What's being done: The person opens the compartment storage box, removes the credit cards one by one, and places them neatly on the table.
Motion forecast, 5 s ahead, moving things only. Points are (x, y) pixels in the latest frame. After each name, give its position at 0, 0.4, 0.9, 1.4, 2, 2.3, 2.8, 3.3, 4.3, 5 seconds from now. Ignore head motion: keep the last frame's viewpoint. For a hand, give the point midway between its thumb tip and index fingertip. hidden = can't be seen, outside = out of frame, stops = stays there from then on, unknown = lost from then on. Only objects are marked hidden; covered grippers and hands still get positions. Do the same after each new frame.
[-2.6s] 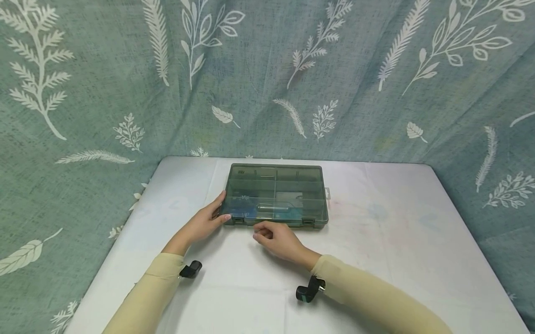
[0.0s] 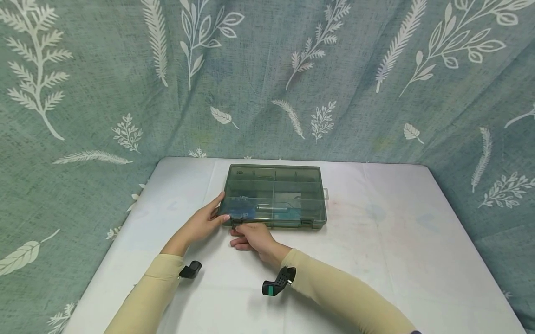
right hand: (224, 229) (224, 230) (228, 228) (239, 227) (258, 228) (268, 228) (280, 228) (290, 225) (290, 230) (298, 230)

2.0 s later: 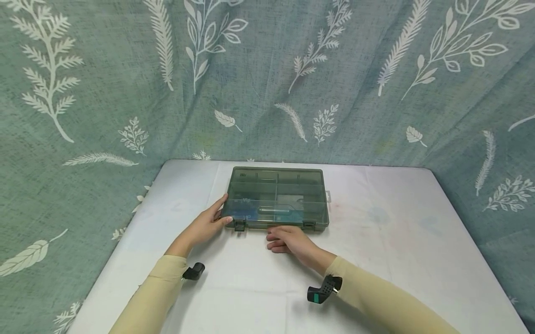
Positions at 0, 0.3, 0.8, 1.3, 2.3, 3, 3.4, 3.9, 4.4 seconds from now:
right hand: (260, 230) (271, 230) (282, 230) (292, 226) (292, 232) (301, 232) (313, 230) (320, 216) (314, 213)

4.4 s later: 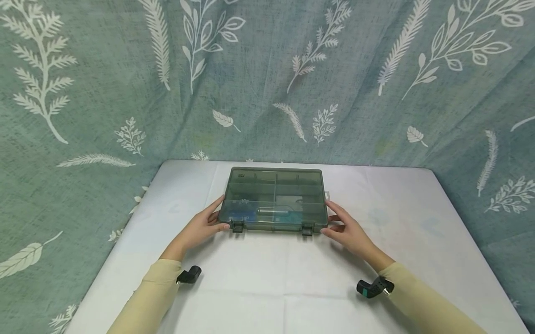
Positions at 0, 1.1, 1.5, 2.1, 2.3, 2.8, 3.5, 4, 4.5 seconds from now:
translucent green compartment storage box: (274, 200) (275, 202) (274, 205) (274, 210) (273, 213) (272, 220) (271, 227) stops
left hand: (218, 209) (218, 210) (216, 208) (212, 204) (211, 203) (207, 200) (205, 196) (204, 193) (204, 185)
right hand: (313, 214) (314, 215) (315, 215) (319, 212) (321, 211) (323, 209) (325, 203) (326, 199) (327, 191)

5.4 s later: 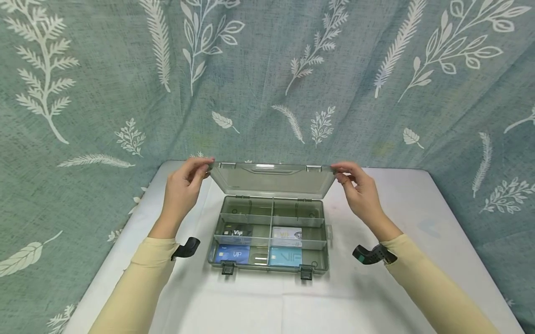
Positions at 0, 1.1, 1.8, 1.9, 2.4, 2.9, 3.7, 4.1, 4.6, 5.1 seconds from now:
left hand: (201, 164) (206, 152) (208, 150) (208, 151) (209, 156) (211, 161) (213, 166) (215, 173) (215, 180) (215, 185)
right hand: (324, 170) (320, 160) (320, 158) (321, 159) (318, 166) (317, 171) (314, 176) (313, 179) (311, 185) (310, 189)

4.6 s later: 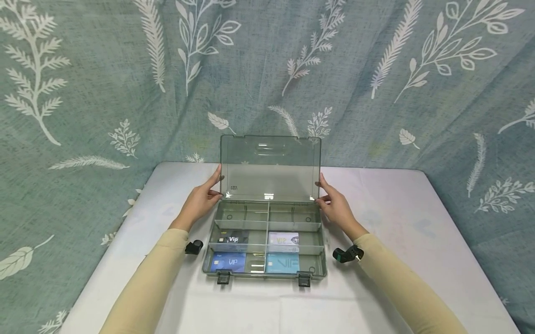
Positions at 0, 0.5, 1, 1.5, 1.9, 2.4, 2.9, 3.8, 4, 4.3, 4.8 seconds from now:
left hand: (212, 181) (211, 186) (212, 188) (212, 191) (212, 192) (212, 193) (212, 194) (209, 200) (209, 201) (209, 203) (210, 213)
right hand: (308, 186) (307, 190) (307, 192) (306, 194) (306, 196) (306, 197) (306, 197) (309, 202) (310, 203) (311, 205) (305, 212)

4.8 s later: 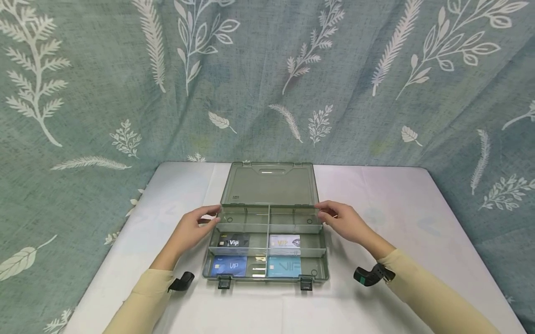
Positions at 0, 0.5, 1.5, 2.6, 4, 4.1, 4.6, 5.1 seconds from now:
left hand: (211, 212) (210, 225) (211, 232) stops
right hand: (306, 210) (300, 218) (290, 235) (288, 237) (282, 226) (280, 227) (272, 230) (271, 231)

